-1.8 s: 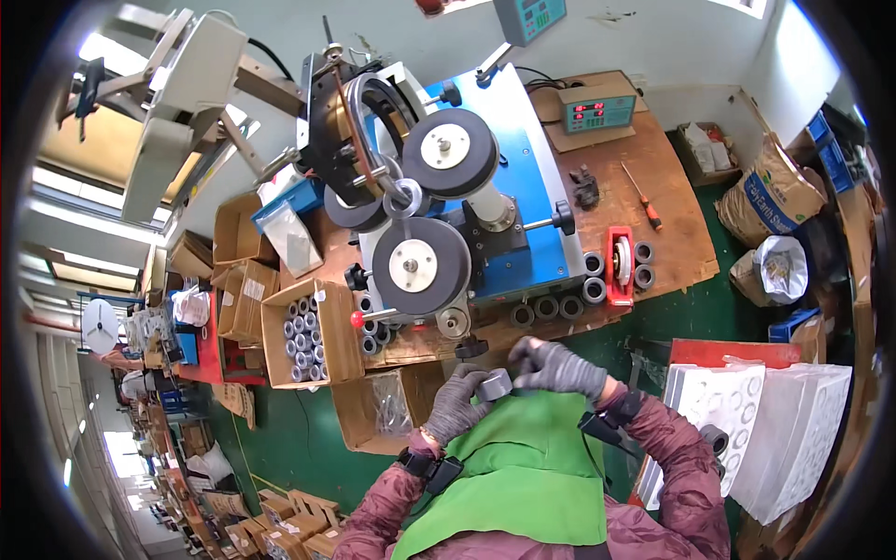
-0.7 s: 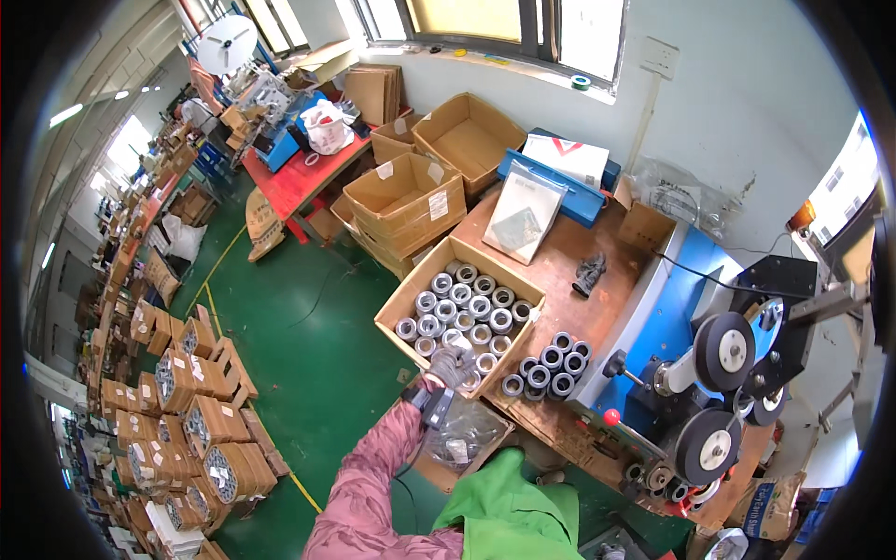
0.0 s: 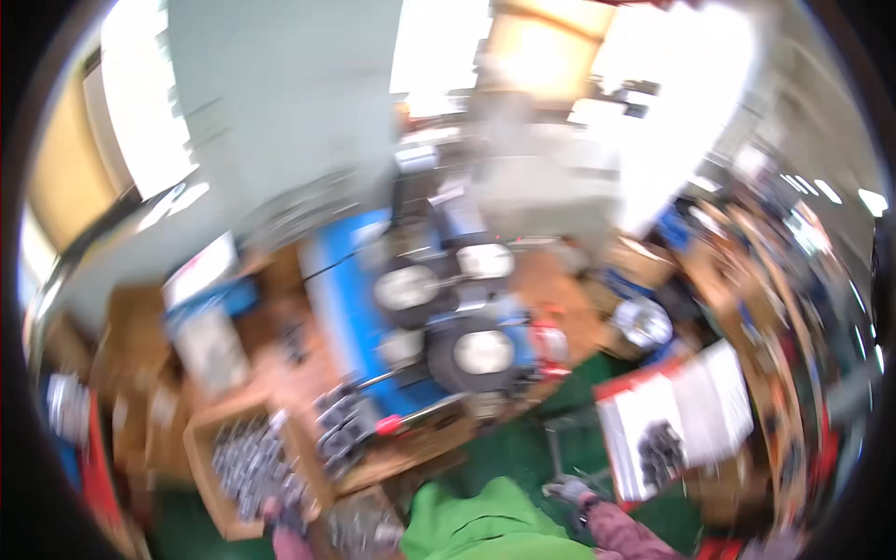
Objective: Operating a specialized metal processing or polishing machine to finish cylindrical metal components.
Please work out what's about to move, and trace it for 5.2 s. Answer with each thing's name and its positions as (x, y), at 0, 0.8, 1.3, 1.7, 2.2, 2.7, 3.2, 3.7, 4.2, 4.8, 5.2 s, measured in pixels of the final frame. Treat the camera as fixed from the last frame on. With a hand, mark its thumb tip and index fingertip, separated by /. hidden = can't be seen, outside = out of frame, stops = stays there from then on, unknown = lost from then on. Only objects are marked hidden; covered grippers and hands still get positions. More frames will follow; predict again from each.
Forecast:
left hand: (294, 454)/(288, 449) (553, 463)/(551, 455) (532, 459)/(531, 454) (517, 452)/(517, 449) (510, 453)/(511, 452) (520, 487)/(521, 483) (442, 513)/(434, 510) (493, 504)/(493, 497) (477, 557)/(474, 554) outside outside
right hand: (548, 487)/(552, 487) outside outside outside outside outside outside outside outside outside outside

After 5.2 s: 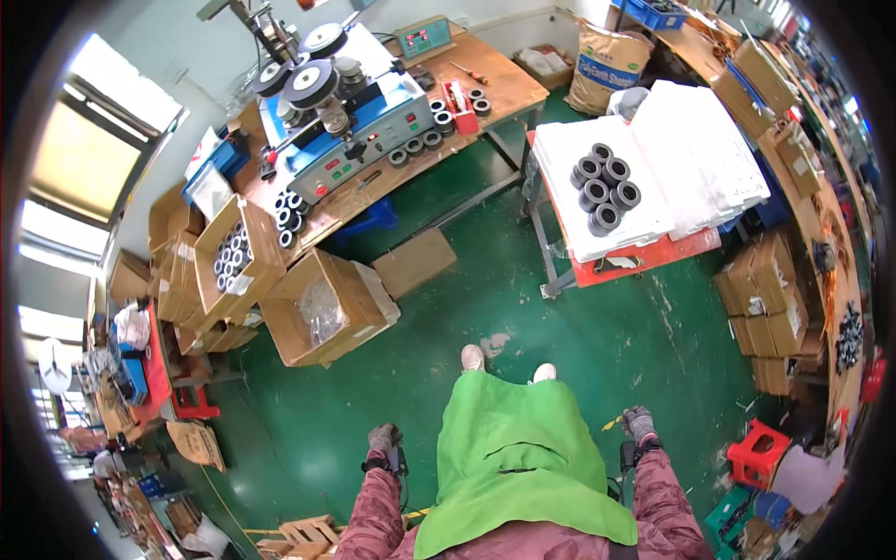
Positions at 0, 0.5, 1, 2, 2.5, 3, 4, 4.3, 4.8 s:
left hand: (393, 424)/(393, 423) (425, 444)/(425, 440) (435, 474)/(430, 471) (444, 498)/(443, 496) (444, 519)/(441, 515) (441, 479)/(434, 476) (389, 419)/(387, 416) (383, 426)/(384, 425) (375, 364)/(372, 361)
right hand: (625, 410)/(624, 412) (629, 415)/(629, 418) (617, 450)/(615, 453) (618, 425)/(617, 428) (613, 426)/(612, 431) (595, 389)/(603, 392) (577, 352)/(585, 361) (557, 324)/(570, 328) (566, 313)/(574, 314)

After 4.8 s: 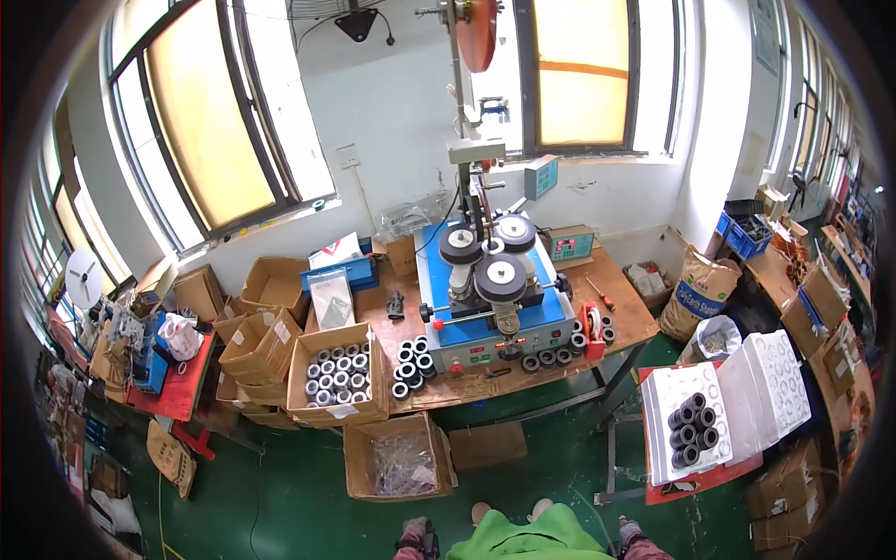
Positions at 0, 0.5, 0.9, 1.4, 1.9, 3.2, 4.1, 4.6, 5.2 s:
left hand: (435, 525)/(431, 521) (443, 534)/(437, 535) (451, 528)/(448, 525) (428, 559)/(428, 558) outside (439, 536)/(439, 538) (428, 491)/(431, 498) (427, 479)/(435, 489) (439, 438)/(448, 448)
right hand: (620, 522)/(626, 524) (625, 500)/(625, 498) (615, 518)/(616, 516) (623, 539)/(627, 539) (629, 528)/(632, 523) (611, 516)/(617, 509) (606, 517)/(609, 509) (599, 482)/(599, 487) (610, 466)/(610, 474)

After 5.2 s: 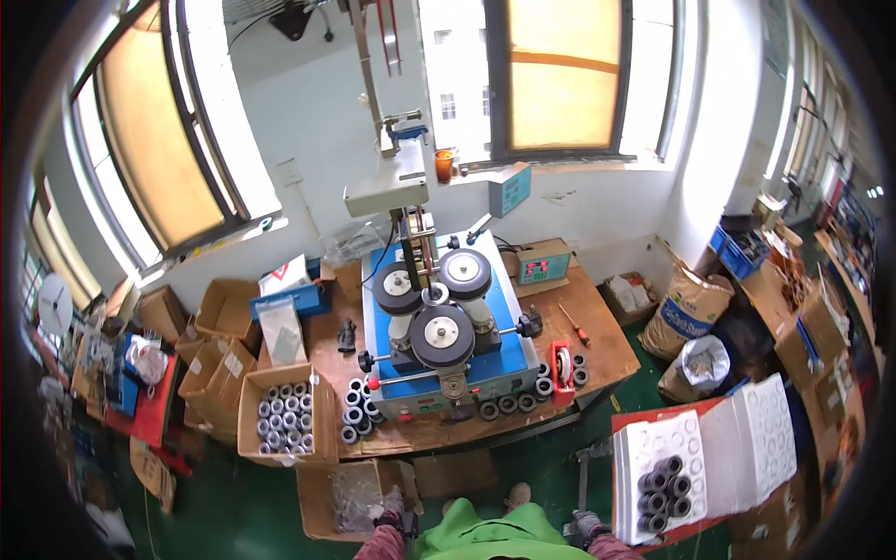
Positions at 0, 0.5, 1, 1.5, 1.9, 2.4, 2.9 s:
left hand: (392, 484)/(403, 492) (401, 472)/(415, 478) (403, 449)/(413, 456) (408, 439)/(420, 442) (408, 427)/(421, 431) (406, 428)/(421, 426) (402, 424)/(416, 422)
right hand: (576, 510)/(576, 517) (568, 483)/(571, 487) (581, 474)/(580, 482) (580, 456)/(584, 460) (586, 484)/(590, 494) (585, 447)/(589, 455) (595, 430)/(597, 434)

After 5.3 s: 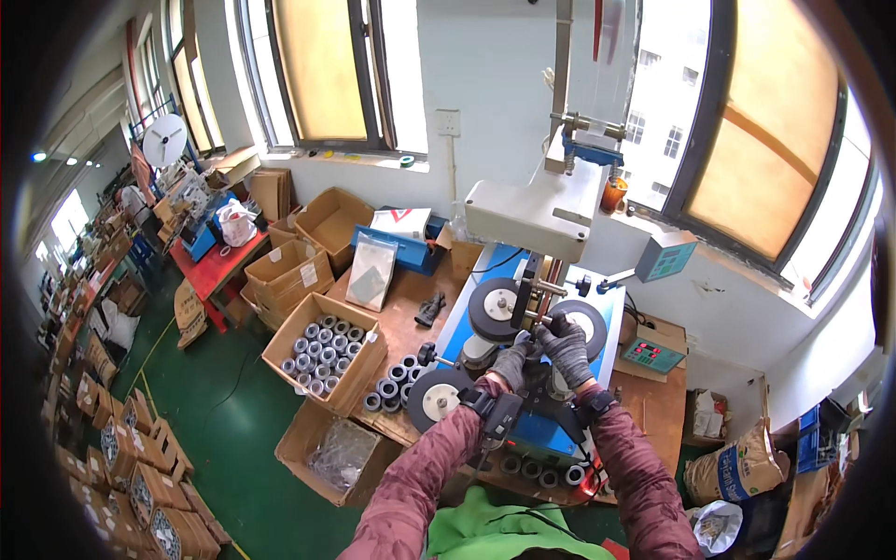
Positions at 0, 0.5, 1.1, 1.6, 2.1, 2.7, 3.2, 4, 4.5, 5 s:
tape-wrapped silver ring core: (532, 344) (533, 383) (416, 453) (413, 439) (411, 423) stops
dark grey ring core: hidden hidden hidden hidden outside (584, 493) (531, 380) (532, 350) stops
roller wheel on swing arm with red-knob lever: (441, 402) (441, 402) (441, 402) (441, 402) (441, 402) (441, 402) (441, 402) (441, 402) (441, 402) (462, 405)
thin translucent tape strip: hidden hidden (537, 508) (487, 522) hidden hidden hidden hidden hidden hidden
left hand: (532, 346)/(538, 347) (537, 395)/(537, 388) (424, 461)/(424, 458) (391, 414)/(386, 416) (387, 463)/(388, 455) (363, 470)/(365, 468) (317, 437)/(318, 439) (518, 371)/(531, 369) (475, 352)/(487, 349) (424, 452)/(427, 473)
right hand: (538, 331)/(540, 329) (534, 365)/(529, 356) (558, 509)/(553, 512) outside outside (562, 506)/(597, 489) (521, 396)/(539, 366) (537, 362)/(546, 335) (543, 368)/(544, 339) (551, 370)/(547, 340)

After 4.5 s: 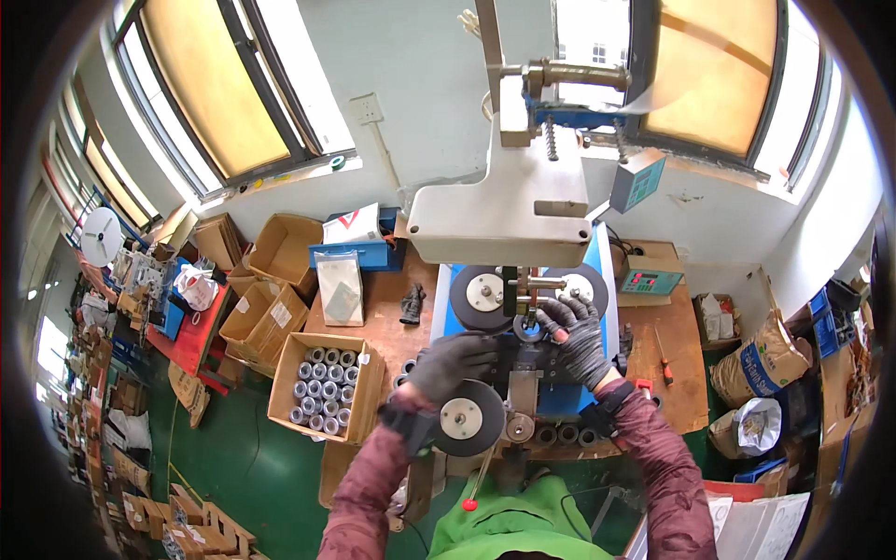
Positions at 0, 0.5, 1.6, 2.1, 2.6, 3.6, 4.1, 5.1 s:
roller wheel on swing arm with red-knob lever: (463, 417) (477, 403) (523, 381) stops
left hand: (471, 353)/(481, 343) (457, 462)/(468, 479) (454, 391)/(450, 387) (457, 390)/(451, 387) (408, 391)/(406, 380) (524, 438)/(526, 432) (516, 352)/(516, 344) (510, 337)/(509, 326)
right hand: (547, 342)/(538, 313) (556, 342)/(542, 314) (657, 401)/(665, 380) (623, 333)/(625, 313) (594, 195)/(592, 187) (526, 444)/(530, 437) (548, 439)/(548, 433) (519, 302)/(517, 306)

